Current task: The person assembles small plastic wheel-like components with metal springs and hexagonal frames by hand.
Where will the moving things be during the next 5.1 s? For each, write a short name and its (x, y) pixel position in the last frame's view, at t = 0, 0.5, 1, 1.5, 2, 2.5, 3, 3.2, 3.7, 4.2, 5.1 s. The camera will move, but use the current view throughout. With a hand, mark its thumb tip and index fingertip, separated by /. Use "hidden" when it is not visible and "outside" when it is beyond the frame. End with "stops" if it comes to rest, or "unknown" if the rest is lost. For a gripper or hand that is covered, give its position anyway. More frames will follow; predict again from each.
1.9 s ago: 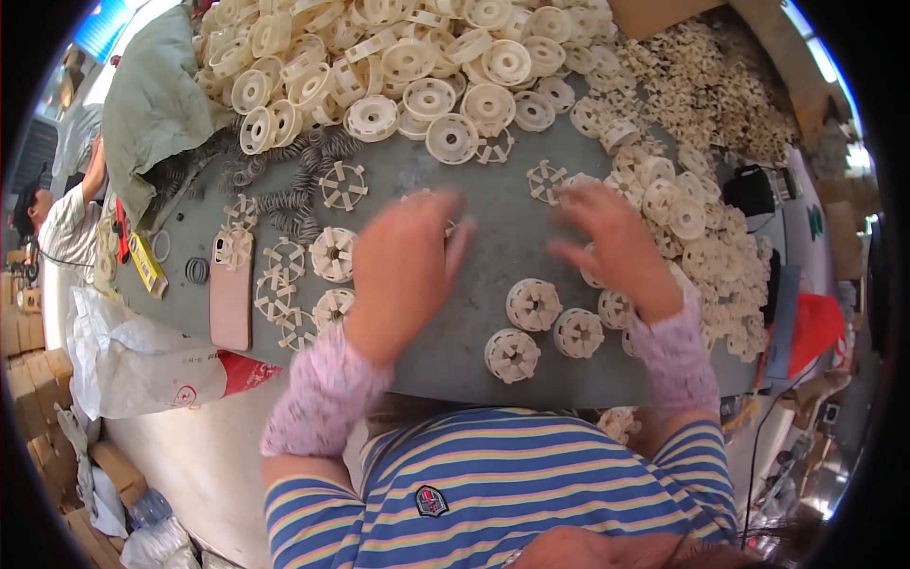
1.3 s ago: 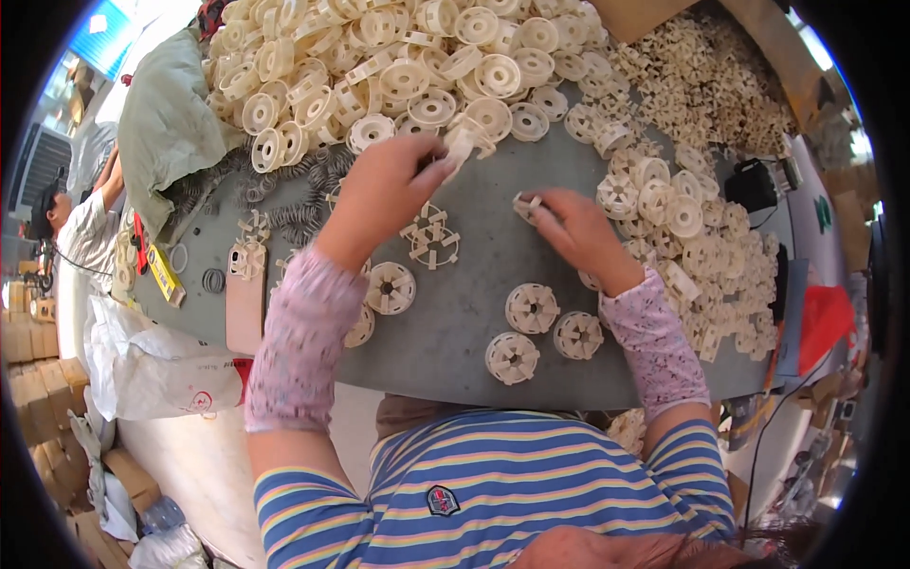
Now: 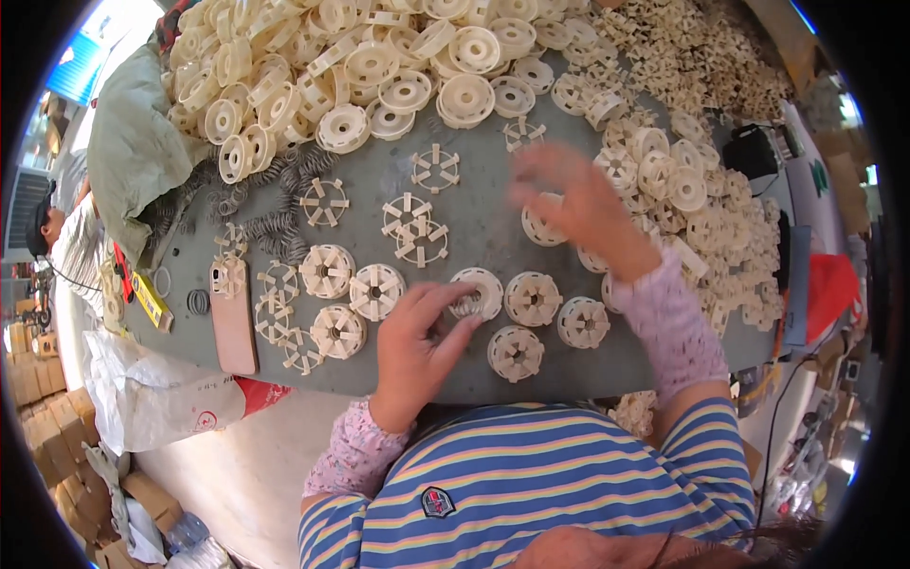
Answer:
cream plastic wheel housing: (465, 100) (465, 100) (465, 100) (465, 100) (465, 100) (472, 100) (473, 278) stops
hexagonal plastic frame: (525, 135) (491, 234) (508, 210) (500, 263) (477, 289) hidden hidden hidden hidden hidden hidden
hexagonal plastic frame: (421, 240) (421, 240) (421, 240) (421, 240) (421, 240) (421, 240) (421, 240) (421, 240) (421, 240) (397, 214) (515, 245)
hexagonal plastic frame: (407, 219) (407, 219) (407, 219) (407, 219) (407, 219) (407, 219) (407, 219) (407, 219) (407, 219) (422, 191) (378, 172)
metal coil spring: hidden hidden hidden hidden hidden hidden hidden (448, 132) (473, 277) stops
left hand: (474, 322)/(470, 289) (479, 312)/(471, 281) (485, 315)/(475, 284) (490, 330)/(454, 273) (473, 312)/(455, 268) (500, 307)/(499, 279) (496, 312)/(482, 271) (499, 312)/(470, 259) (495, 312)/(465, 254) (498, 317)/(477, 263) (486, 303)/(468, 255)
right hand: (515, 205)/(518, 181) (484, 201)/(505, 212) (525, 235)/(497, 188) (515, 308)/(499, 250) (497, 319)/(491, 266) (485, 114)/(495, 87) (463, 156)/(462, 145) (452, 139)/(449, 128) (499, 281)/(471, 253) (455, 209)/(409, 168) (530, 277)/(513, 217)

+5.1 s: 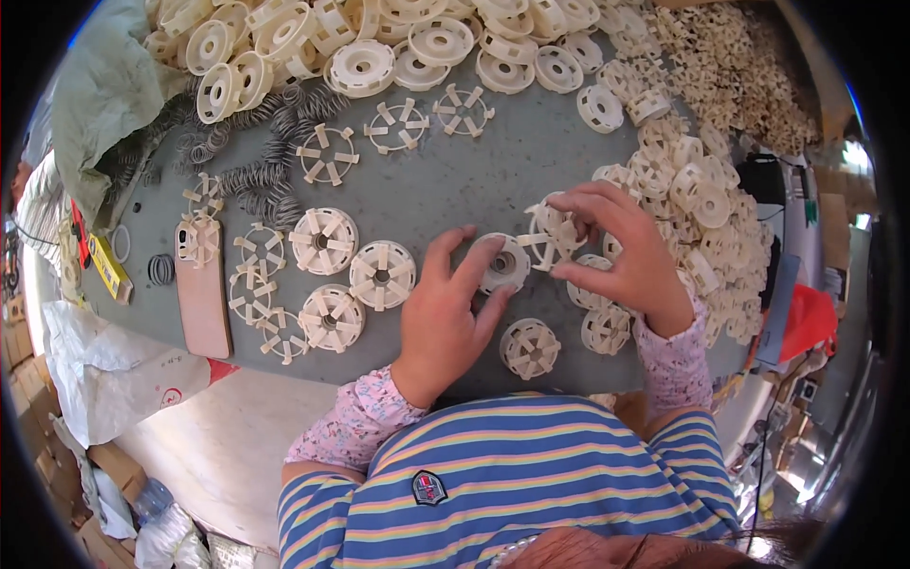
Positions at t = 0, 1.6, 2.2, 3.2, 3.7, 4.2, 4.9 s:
cream plastic wheel housing: (499, 263) (515, 277) stops
hexagonal plastic frame: (552, 236) (519, 275) stops
hexagonal plastic frame: (397, 125) (397, 125) (397, 125) (374, 122) (391, 142) (391, 143) (396, 136)
hexagonal plastic frame: (462, 110) (455, 124) (486, 140) (407, 140) stops
hexagonal plastic frame: (327, 154) (327, 154) (327, 154) (327, 154) (376, 150) (378, 152) (384, 145)
bunch of hexagonal plastic frames: (255, 294) (255, 294) (255, 294) (261, 291) (199, 255) (174, 193) hidden
hexagonal plastic frame: (200, 239) (200, 239) (200, 239) (200, 239) (204, 238) (178, 188) hidden
hexagonal plastic frame: (203, 196) (203, 196) (203, 196) (203, 196) (203, 196) (172, 183) hidden
left hand: (503, 292)/(493, 237) (529, 319)/(508, 255) (385, 283)/(477, 267) (290, 325)/(257, 299) (222, 255)/(189, 248) (188, 204)/(170, 197) (66, 349)/(57, 351)
right hand: (560, 273)/(554, 205) (441, 135)/(430, 107) (462, 150)/(463, 132) (385, 171)/(381, 144) (399, 175)/(392, 147) (402, 175)/(396, 147) (411, 169)/(401, 140)

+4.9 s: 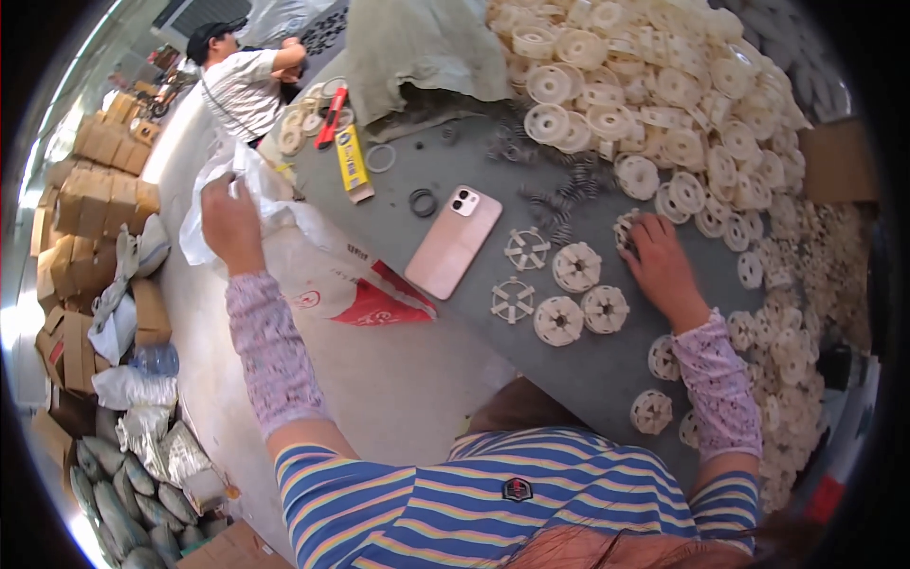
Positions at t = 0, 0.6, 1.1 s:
hexagonal plastic frame: (628, 230) (648, 259) (667, 254)
hexagonal plastic frame: (631, 235) (651, 263) (672, 259)
hexagonal plastic frame: (624, 232) (645, 260) (664, 254)
hexagonal plastic frame: (526, 249) (532, 257) (523, 271)
hexagonal plastic frame: (512, 300) (531, 273) (524, 278)
left hand: (255, 185)/(243, 179) (515, 265)/(505, 245) (512, 271)/(502, 258)
right hand: (628, 257)/(633, 235) (649, 282)/(651, 261) (663, 280)/(672, 262)

